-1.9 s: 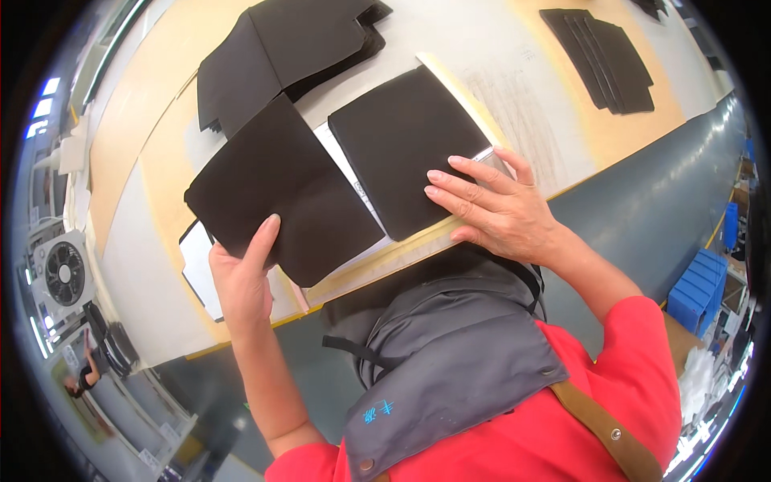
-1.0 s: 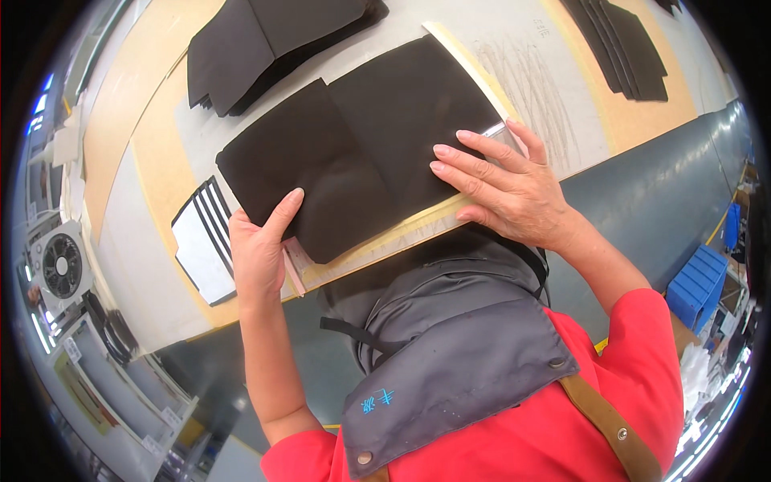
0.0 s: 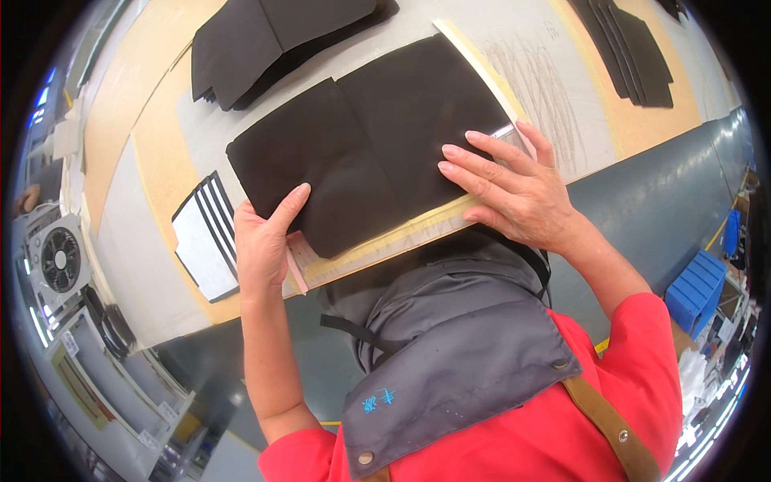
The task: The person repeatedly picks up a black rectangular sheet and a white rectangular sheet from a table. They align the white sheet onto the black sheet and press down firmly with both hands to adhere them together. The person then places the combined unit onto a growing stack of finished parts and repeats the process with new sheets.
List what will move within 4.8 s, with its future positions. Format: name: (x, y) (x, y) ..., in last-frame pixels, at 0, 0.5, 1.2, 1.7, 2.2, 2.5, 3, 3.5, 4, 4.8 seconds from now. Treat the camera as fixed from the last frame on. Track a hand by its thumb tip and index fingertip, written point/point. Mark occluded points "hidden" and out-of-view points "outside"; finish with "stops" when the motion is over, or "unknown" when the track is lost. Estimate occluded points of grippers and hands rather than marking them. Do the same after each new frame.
black sheet with white backing: (316, 166) (315, 165) (316, 165) (313, 165) (316, 166) (322, 170) (324, 169) (317, 167) (305, 166) (208, 196)
left hand: (303, 184)/(300, 176) (304, 184)/(301, 176) (305, 182)/(303, 174) (309, 180)/(305, 173) (315, 180)/(312, 174) (289, 192)/(278, 167) (289, 195)/(276, 173) (293, 191)/(287, 175) (280, 193)/(280, 178) (175, 316)/(149, 273)

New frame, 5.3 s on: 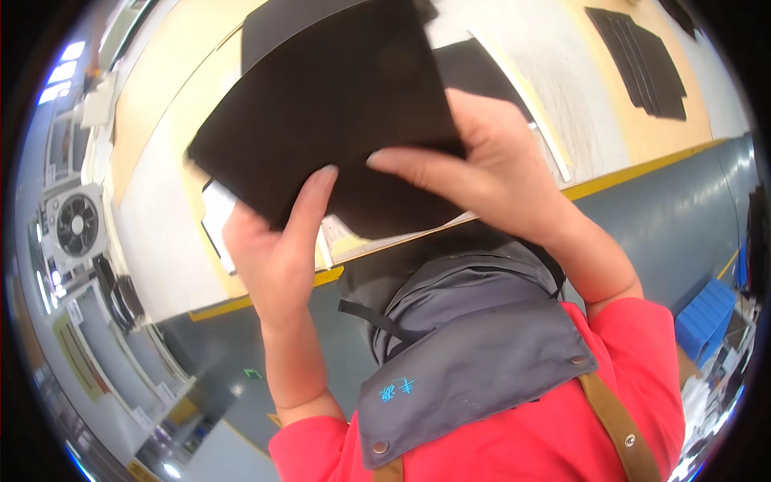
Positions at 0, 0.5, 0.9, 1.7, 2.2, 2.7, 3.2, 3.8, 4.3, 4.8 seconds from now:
black sheet with white backing: (337, 120) (376, 147) (379, 146) (368, 152) (367, 151) (366, 149) (368, 151) (365, 151) (364, 146) (367, 143)
left hand: (324, 173)/(305, 152) (324, 171)/(317, 158) (333, 174)/(317, 150) (335, 215)/(331, 195) (335, 219)/(335, 196) (312, 220)/(324, 190) (322, 220)/(333, 195) (299, 215)/(313, 183) (348, 178)/(354, 145) (362, 175)/(366, 143)
right hand: (386, 162)/(375, 117) (379, 143)/(380, 121) (384, 143)/(385, 119) (383, 140)/(383, 112) (381, 137)/(382, 104) (380, 136)/(379, 101) (380, 138)/(380, 99) (384, 143)/(381, 99) (378, 148)/(375, 97) (408, 167)/(409, 97)

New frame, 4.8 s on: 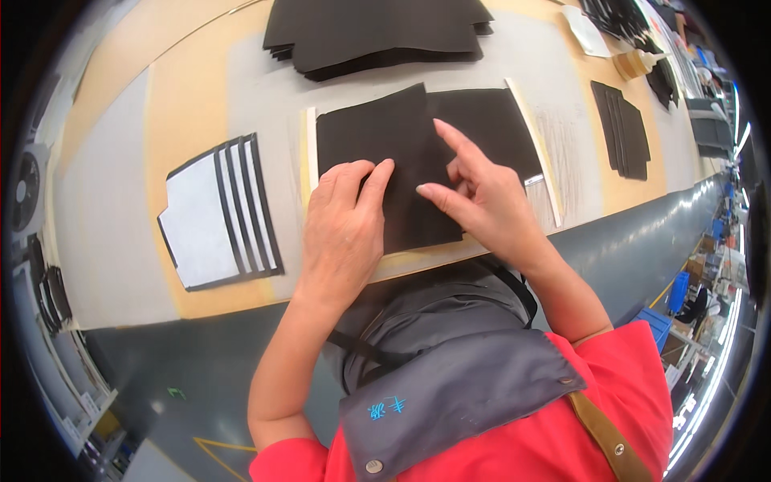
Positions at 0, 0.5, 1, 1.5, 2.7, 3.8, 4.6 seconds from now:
left hand: (374, 195)/(388, 163) (371, 198)/(391, 167) (365, 212)/(393, 175) (358, 216)/(404, 188) (360, 220)/(413, 197) (407, 157)/(427, 119) (463, 270)/(459, 203)
right hand: (426, 195)/(438, 127) (431, 210)/(443, 141) (434, 213)/(443, 145) (461, 196)/(453, 151) (482, 247)/(463, 228) (462, 260)/(447, 233) (442, 194)/(408, 164)

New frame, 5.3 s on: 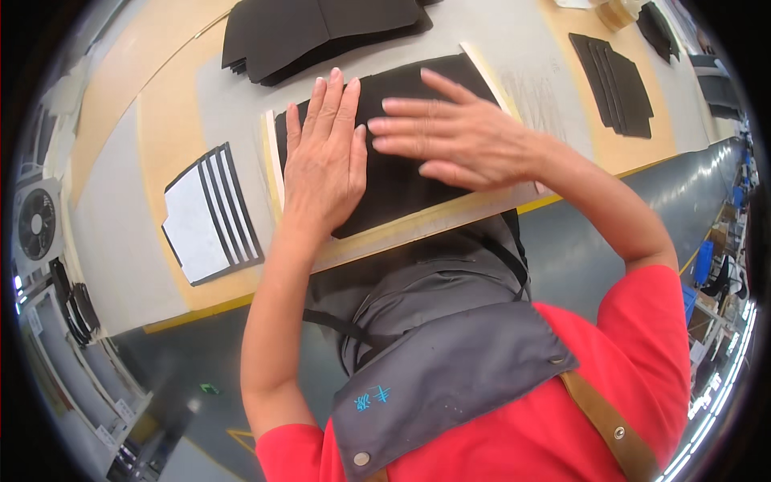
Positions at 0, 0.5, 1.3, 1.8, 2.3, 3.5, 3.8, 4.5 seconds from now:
black sheet with white backing: (340, 154) (340, 154) (340, 154) (346, 150) (268, 45) (283, 21) stops
black notched sheet: (440, 123) (440, 123) (440, 123) (442, 124) outside outside stops
black notched sheet: (629, 92) (629, 92) (629, 92) (629, 92) (629, 92) (690, 89) (508, 82) (435, 119)
left hand: (360, 131)/(354, 81) (375, 137)/(368, 87) (432, 189)/(411, 119) (342, 142)/(317, 103) (247, 67)/(245, 57) (292, 166)/(284, 138) (303, 176)/(289, 148) (441, 142)/(455, 113)
right hand: (421, 168)/(380, 142) (445, 241)/(407, 195) (454, 41)/(447, 28) (443, 68)/(446, 54) outside (710, 111)/(711, 106) (555, 79)/(546, 59) (488, 162)/(486, 134)

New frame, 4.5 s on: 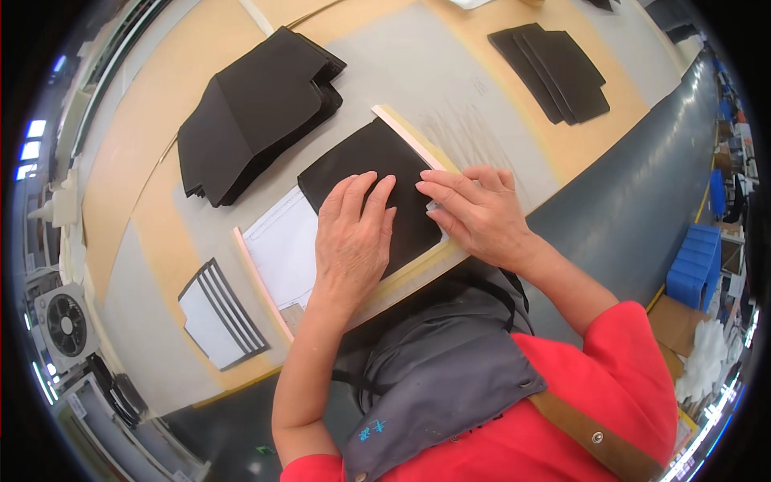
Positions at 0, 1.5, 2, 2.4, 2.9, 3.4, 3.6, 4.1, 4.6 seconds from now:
black notched sheet: (371, 193) (375, 199) (376, 201) (377, 197) (378, 169) stops
black sheet with white backing: (210, 322) (210, 322) (210, 322) (210, 322) (210, 322) (210, 322) (210, 322) (213, 322) (142, 363)
left hand: (386, 210)/(390, 179) (395, 176)/(395, 142) (394, 172)/(394, 139) (399, 166)/(398, 135) (239, 319)/(224, 300) (243, 363)/(231, 348) (245, 361)/(234, 348) (252, 356)/(228, 346) (145, 408)/(138, 405)
right hand: (439, 211)/(426, 188) (458, 207)/(441, 193) (457, 206)/(445, 194) (459, 199)/(445, 187) (397, 352)/(345, 351) (231, 432)/(238, 425) (195, 302)/(201, 325) (191, 296)/(201, 313) (214, 325)/(196, 327)

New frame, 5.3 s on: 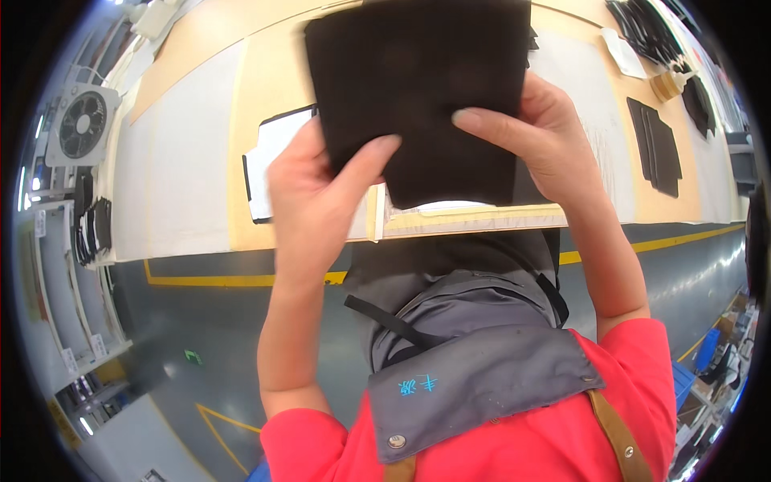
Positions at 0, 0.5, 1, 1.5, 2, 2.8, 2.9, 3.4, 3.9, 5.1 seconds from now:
black sheet with white backing: (422, 96) (448, 142) (451, 146) (448, 145) (449, 147) (448, 148) (448, 146) (444, 147) stops
left hand: (391, 138)/(375, 113) (382, 154)/(367, 123) (356, 199)/(367, 176) (373, 191)/(397, 165) (382, 197)/(406, 172) (405, 186)/(419, 165) (415, 181)/(420, 164) (420, 179)/(425, 157) stops
right hand: (456, 115)/(446, 88) (465, 134)/(458, 125) (467, 136)/(464, 131) (466, 136)/(462, 131) (466, 138)/(466, 127) (474, 141)/(476, 120) (473, 142)/(475, 119) (472, 147)/(481, 118) (476, 153)/(487, 123) (473, 158)/(482, 122)

